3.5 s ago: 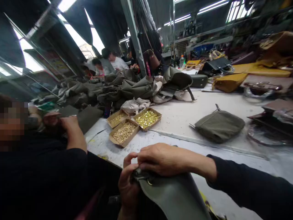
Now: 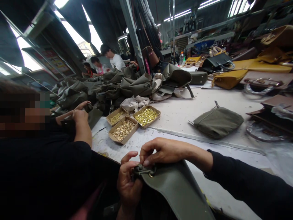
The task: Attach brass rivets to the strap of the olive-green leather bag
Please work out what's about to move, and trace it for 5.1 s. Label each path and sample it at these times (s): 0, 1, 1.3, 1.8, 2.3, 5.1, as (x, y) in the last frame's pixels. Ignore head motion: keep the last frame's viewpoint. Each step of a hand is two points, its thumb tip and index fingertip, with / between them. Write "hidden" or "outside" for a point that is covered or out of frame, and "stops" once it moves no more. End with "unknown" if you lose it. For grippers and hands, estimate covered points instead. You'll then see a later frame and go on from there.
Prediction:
olive-green leather bag: (174, 192) (160, 180) (159, 173) (157, 181) (154, 186) hidden
left hand: (143, 173)/(136, 167) (142, 145)/(146, 133) (145, 146)/(149, 135) (152, 143)/(152, 141) (134, 147)/(135, 141) (132, 78)/(130, 76)
right hand: (144, 167)/(144, 167) (160, 140)/(146, 137) (160, 132)/(151, 130) (175, 123)/(169, 121) (173, 133)/(169, 132) unknown

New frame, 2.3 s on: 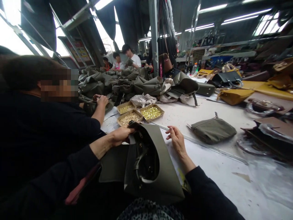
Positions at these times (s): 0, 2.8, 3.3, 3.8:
olive-green leather bag: hidden (149, 81) (156, 79) (176, 128)
left hand: (138, 131)/(139, 128) (147, 78)/(146, 76) (148, 75)/(141, 76) (162, 132)/(160, 134)

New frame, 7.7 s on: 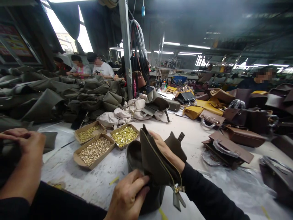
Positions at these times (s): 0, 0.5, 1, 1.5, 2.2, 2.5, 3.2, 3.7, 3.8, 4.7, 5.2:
olive-green leather bag: (146, 182) (146, 181) (147, 177) (145, 174) (148, 179) (151, 180) (153, 178) (152, 180) (152, 180) (149, 177) (149, 178)
olive-green zippered pouch: (158, 162) (150, 163) (144, 162) (139, 165) (142, 168) (146, 167) (138, 162) (139, 163) (139, 161) (136, 177) (134, 177)
left hand: (144, 186)/(150, 182) (141, 187)/(147, 182) (140, 184)/(146, 180) (139, 187)/(146, 185) (130, 161)/(142, 156) (138, 173)/(147, 175) (139, 198)/(143, 207) (140, 199)/(146, 210) (138, 181)/(147, 185) (131, 158)/(134, 161) (126, 160)/(128, 161)
right hand: (143, 138)/(143, 141) (150, 148)/(149, 152) (152, 156)/(153, 159) (147, 169)/(153, 170) (152, 151)/(147, 152) (150, 148)/(145, 135) (141, 145)/(140, 133) (139, 141)/(139, 139) (138, 139)/(140, 139) (156, 154)/(149, 159) (161, 146)/(159, 146)

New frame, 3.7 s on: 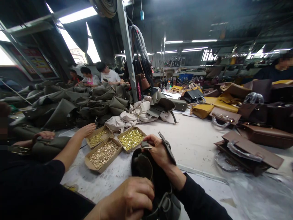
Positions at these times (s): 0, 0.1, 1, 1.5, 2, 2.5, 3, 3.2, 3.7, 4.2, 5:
olive-green leather bag: (158, 186) (158, 187) (155, 183) (155, 184) (147, 165) (116, 164) hidden hidden hidden hidden (149, 183)
olive-green zippered pouch: (144, 167) (143, 166) (142, 183) (139, 182) hidden hidden hidden hidden hidden hidden hidden
left hand: (145, 208)/outside (142, 188)/(151, 193) (135, 163)/(139, 166) (131, 165)/(134, 165) (142, 163)/(142, 165) outside/(5, 113) (58, 124)/(56, 135) (62, 129)/(57, 140) (66, 132)/(59, 141) (67, 131)/(58, 139) (138, 168)/(142, 172)
right hand: (143, 144)/(144, 142) (142, 143)/(145, 142) (162, 157)/(154, 164) (167, 148)/(166, 149) (135, 130)/(137, 129) (100, 140)/(102, 137) (102, 144)/(103, 141) (102, 144)/(103, 141) (102, 145)/(103, 142) (101, 143)/(103, 141) (103, 122)/(108, 124)

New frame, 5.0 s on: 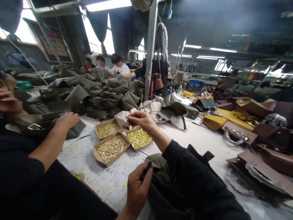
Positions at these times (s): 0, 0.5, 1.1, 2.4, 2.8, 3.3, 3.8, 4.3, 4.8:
olive-green leather bag: (164, 189) (176, 194) (179, 189) (178, 188) (178, 190) (174, 187) (173, 187) (180, 197) (176, 196)
olive-green zippered pouch: hidden (166, 194) hidden hidden hidden hidden hidden (169, 191) (168, 181)
small brass rivets: (129, 120) (172, 165) (171, 167) (171, 166) (172, 167) (178, 201) (175, 203) hidden hidden
left hand: (153, 171)/(155, 175) (159, 167)/(159, 169) (168, 170)/(172, 175) (167, 170)/(173, 168) (168, 173)/(175, 171) (155, 165)/(161, 158) (169, 163)/(175, 160) (167, 145)/(165, 155) (168, 159)/(166, 156)
right hand: (124, 116)/(127, 119) (175, 166)/(174, 164) (174, 171)/(176, 171) (172, 170)/(175, 169) (171, 170)/(174, 165) (179, 201)/(180, 199) (177, 207)/(176, 208) (171, 162)/(173, 164) (169, 157)/(172, 160)

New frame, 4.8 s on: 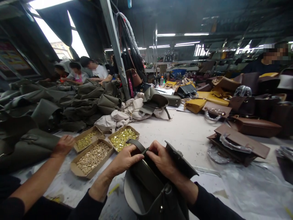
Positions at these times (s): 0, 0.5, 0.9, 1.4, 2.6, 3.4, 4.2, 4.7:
olive-green leather bag: (156, 189) (159, 192) (159, 190) (162, 195) (159, 186) (154, 184) stops
left hand: (145, 155)/(146, 152) (142, 147)/(141, 147) (142, 148)/(147, 145) (142, 151)/(146, 143) (149, 147)/(150, 148) (146, 148)/(148, 149) stops

